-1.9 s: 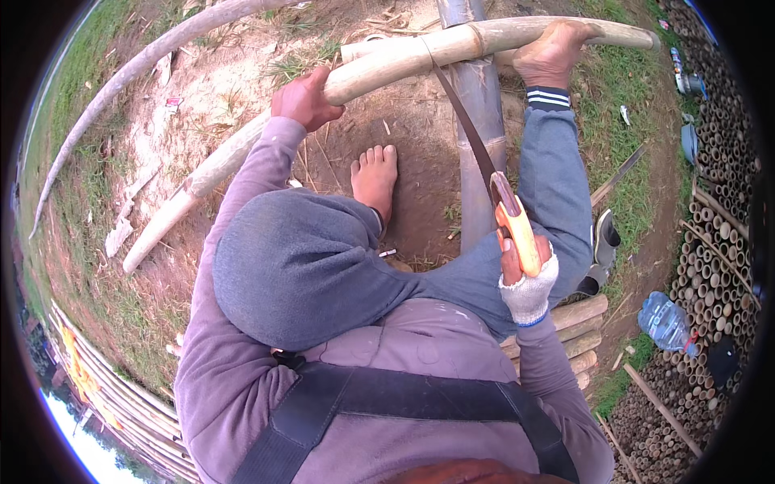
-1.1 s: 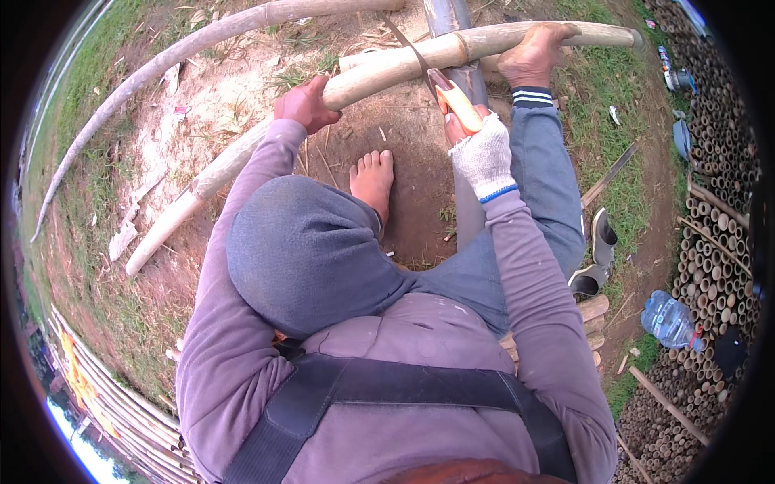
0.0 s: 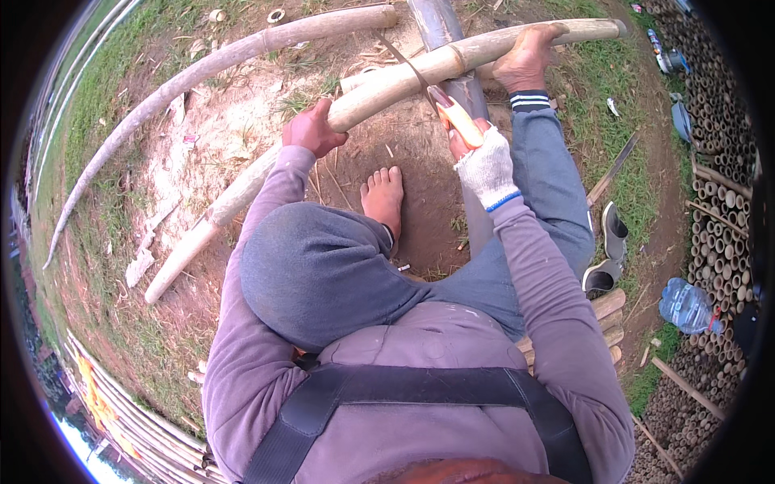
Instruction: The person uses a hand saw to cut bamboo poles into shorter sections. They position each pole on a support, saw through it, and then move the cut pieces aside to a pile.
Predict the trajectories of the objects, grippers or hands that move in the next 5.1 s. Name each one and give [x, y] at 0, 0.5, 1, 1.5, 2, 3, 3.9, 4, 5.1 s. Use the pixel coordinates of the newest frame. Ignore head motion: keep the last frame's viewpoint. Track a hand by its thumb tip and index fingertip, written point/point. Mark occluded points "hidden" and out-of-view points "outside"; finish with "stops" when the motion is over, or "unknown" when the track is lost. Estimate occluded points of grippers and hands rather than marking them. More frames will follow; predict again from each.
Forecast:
hand saw with orange handle: [434, 92] [423, 83] [420, 64] [447, 115] [604, 189] [555, 187] stops
long bamboo pole: [312, 126] [312, 129] [305, 125] [292, 138] [290, 180] [462, 162] stops
short bamboo section: hidden hidden hidden [569, 73] [569, 73] [627, 116] [547, 439] [543, 438] hidden
left hand: [391, 182]/[390, 172] [392, 182]/[392, 172] [389, 181]/[389, 172] [346, 143]/[333, 116] [360, 155]/[344, 125] [547, 129]/[522, 141] [488, 152]/[509, 128] [488, 152]/[510, 128] [297, 133]/[271, 100]
right hand: [458, 138]/[472, 138] [449, 121]/[464, 123] [451, 116]/[466, 116] [469, 157]/[479, 157] [602, 263]/[604, 263] [577, 82]/[551, 71] [481, 444]/[498, 457] [476, 445]/[492, 458] [519, 199]/[531, 186]

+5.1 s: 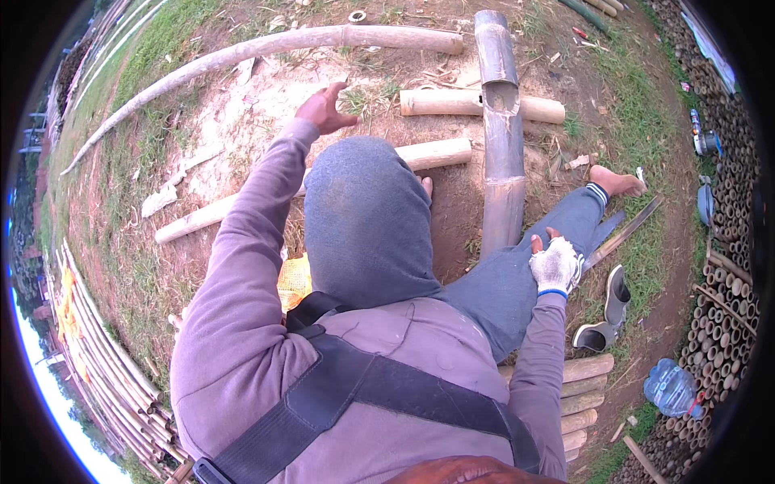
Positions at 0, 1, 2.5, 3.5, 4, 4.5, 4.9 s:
long bamboo pole: [303, 184] [431, 109] [491, 87] [466, 84] [463, 87] [533, 100] [533, 100]
flat bamboo measuring strip: [621, 236] [621, 236] [621, 236] [596, 247] [617, 273] [572, 152] [546, 100]
left hand: [358, 119]/[344, 83] [505, 132]/[513, 98] [473, 101]/[460, 64] [400, 103]/[393, 61] [408, 99]/[401, 80] [526, 161]/[519, 140] [508, 113]/[507, 95]
right hand: [537, 239]/[551, 231] [550, 250]/[561, 243] [538, 241]/[551, 237] [533, 317]/[533, 315] [579, 320]/[570, 307] [517, 171]/[506, 158] [547, 243]/[562, 236]

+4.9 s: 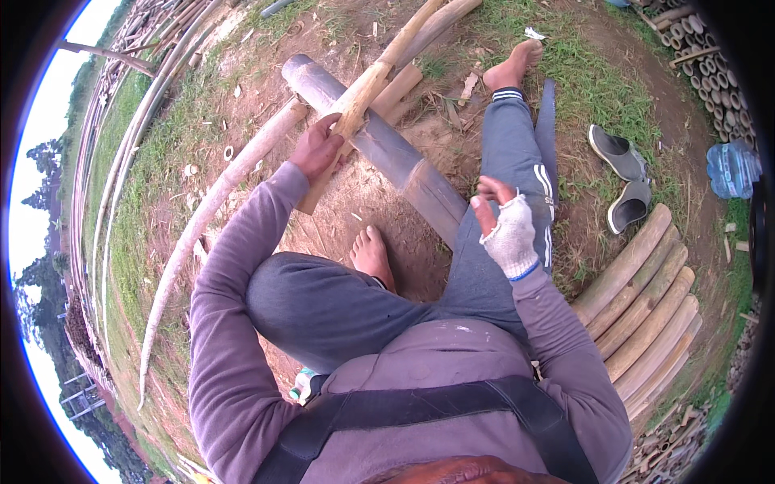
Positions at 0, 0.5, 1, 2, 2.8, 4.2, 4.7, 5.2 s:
hand saw with orange handle: [546, 133] [547, 145] [545, 149] [564, 165] [423, 198] [366, 162] [422, 199] [385, 172]
long bamboo pole: [357, 103] [359, 101] [369, 95] [350, 113] [341, 116] [341, 116] [341, 116] [332, 119]
flat bamboo measuring strip: [369, 87] [384, 54] [402, 47] [373, 66] [326, 115] hidden [448, 78] [448, 78]
left hand: [348, 137]/[341, 120] [360, 91]/[350, 74] [372, 84]/[360, 65] [360, 94]/[351, 78] [352, 96]/[340, 76] [364, 84]/[352, 67] [331, 84]/[315, 69] [286, 196]/[270, 167]
right hand: [475, 200]/[484, 178] [542, 230]/[547, 226] [544, 227]/[545, 229] [570, 225]/[578, 218] [465, 242]/[467, 229] [393, 197]/[402, 189] [453, 248]/[462, 241] [423, 234]/[433, 216]

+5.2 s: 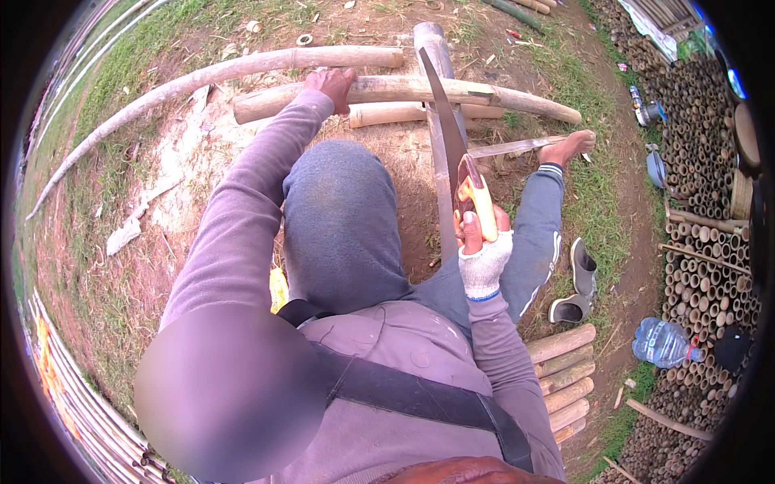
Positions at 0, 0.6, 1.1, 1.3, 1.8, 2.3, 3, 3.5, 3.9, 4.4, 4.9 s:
hand saw with orange handle: [460, 155] [450, 136] [446, 134] [444, 134] [443, 134] [447, 136] [451, 165] [454, 164] [438, 102] [468, 148] [446, 113]
long bamboo pole: [406, 88] [389, 91] [400, 96] [397, 96] [397, 97] [399, 97] [393, 99] [393, 98] [393, 96] [410, 100] [394, 94]
left hand: [344, 109]/[351, 77] [343, 106]/[351, 83] [340, 105]/[348, 85] [339, 107]/[345, 86] [338, 105]/[347, 87] [341, 107]/[349, 86] [334, 103]/[340, 90] [336, 110]/[340, 90] [339, 108]/[342, 85] [354, 106]/[360, 85] [336, 106]/[341, 85]
right hand: [468, 214]/[478, 208] [473, 191]/[486, 179] [465, 183]/[473, 169] [463, 182]/[472, 168] [464, 183]/[472, 170] [466, 183]/[472, 171] [476, 220]/[480, 207] [475, 222]/[478, 209] [444, 140]/[452, 131] [477, 197]/[490, 181] [458, 150]/[466, 138]

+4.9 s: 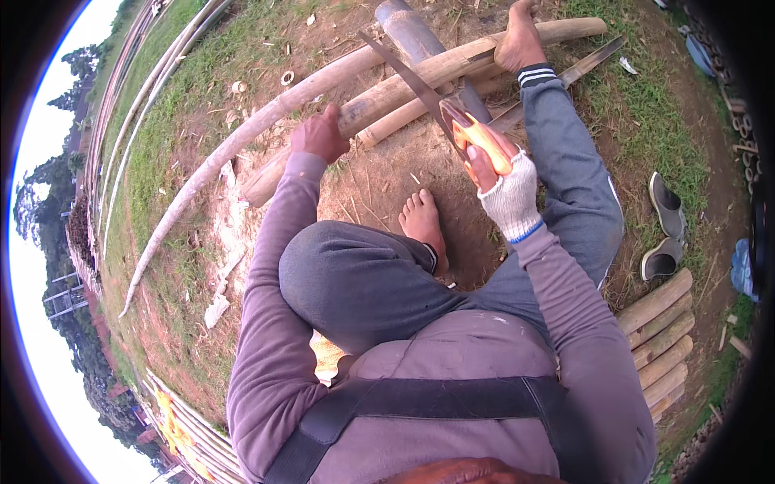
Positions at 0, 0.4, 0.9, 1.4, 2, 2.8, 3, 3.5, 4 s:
hand saw with orange handle: [441, 111] [423, 79] [434, 98] [454, 130] [431, 94] [443, 117] [472, 158] [489, 180] [476, 162]
right hand: [472, 150]/[478, 128] [444, 102]/[451, 88] [458, 131]/[467, 111] [486, 181]/[492, 156] [461, 127]/[467, 110] [470, 156]/[478, 133] [505, 213]/[510, 186] [525, 242]/[530, 217] [509, 220]/[512, 199]

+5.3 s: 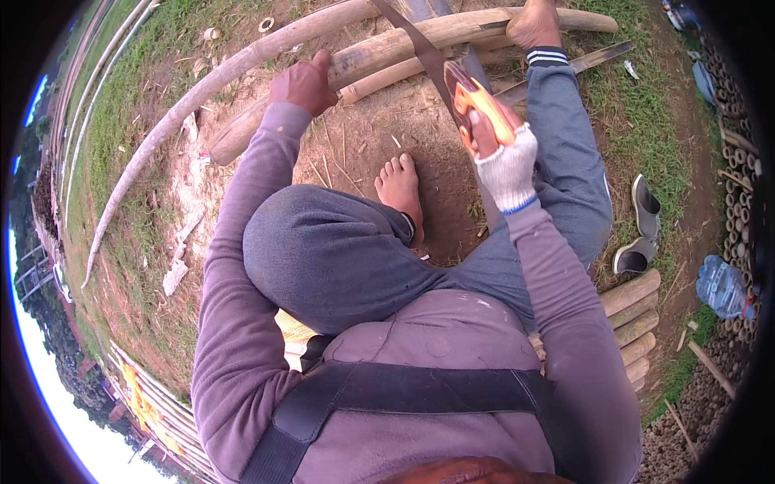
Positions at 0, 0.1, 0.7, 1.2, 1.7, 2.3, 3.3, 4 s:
hand saw with orange handle: [443, 73] [426, 40] [428, 47] [425, 42] [427, 40] [423, 36] [436, 60] [422, 38]
right hand: [480, 132]/[489, 106] [451, 77]/[461, 55] [449, 75]/[459, 65] [445, 70]/[456, 59] [445, 57]/[462, 61] [441, 56]/[460, 62] [456, 92]/[467, 98] [437, 60]/[455, 68]

